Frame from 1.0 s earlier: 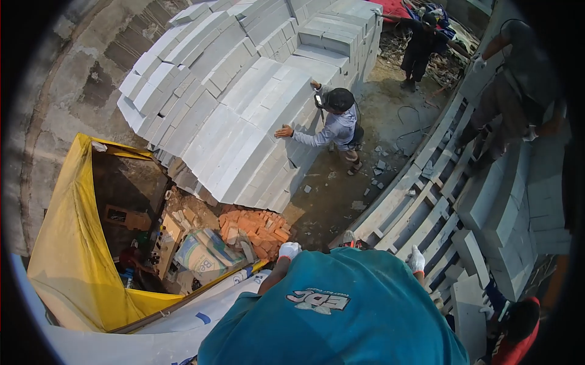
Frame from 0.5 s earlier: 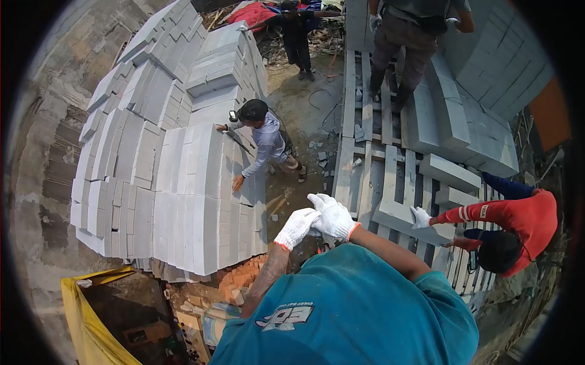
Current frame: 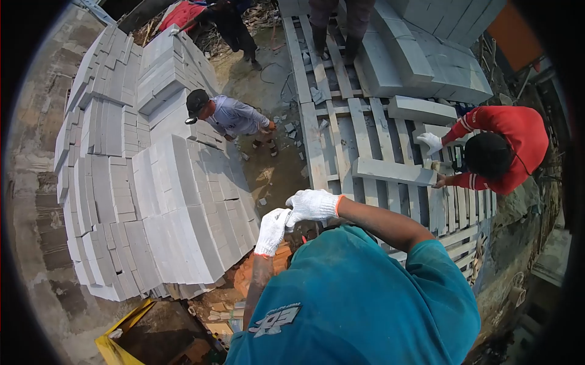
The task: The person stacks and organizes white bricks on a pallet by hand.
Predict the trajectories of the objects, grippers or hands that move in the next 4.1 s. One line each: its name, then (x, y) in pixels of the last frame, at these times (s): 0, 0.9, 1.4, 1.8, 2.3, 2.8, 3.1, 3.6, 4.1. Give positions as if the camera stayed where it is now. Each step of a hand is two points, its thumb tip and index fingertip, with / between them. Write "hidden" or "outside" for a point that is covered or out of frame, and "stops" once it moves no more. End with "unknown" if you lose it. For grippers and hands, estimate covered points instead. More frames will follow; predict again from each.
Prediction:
long white concrete brick: (395, 172) (395, 172) (387, 167) (389, 176) (350, 171) (347, 172) (345, 170) (343, 173) (309, 171)
left hand: (288, 212)/(292, 215) (326, 212)/(319, 217) (364, 153)/(356, 164) (361, 158)/(353, 166) (312, 161)/(310, 166) (309, 184)/(299, 194) (351, 282)/(354, 290) (256, 261)/(256, 257) (303, 271)/(305, 272)
right hand: (290, 224)/(296, 211) (422, 218)/(424, 221) (392, 144)/(384, 130) (433, 168)/(429, 173) (396, 157)/(395, 164) (382, 131)/(383, 122) (377, 166)/(379, 164) (385, 175)/(386, 178) (359, 172)/(363, 176)

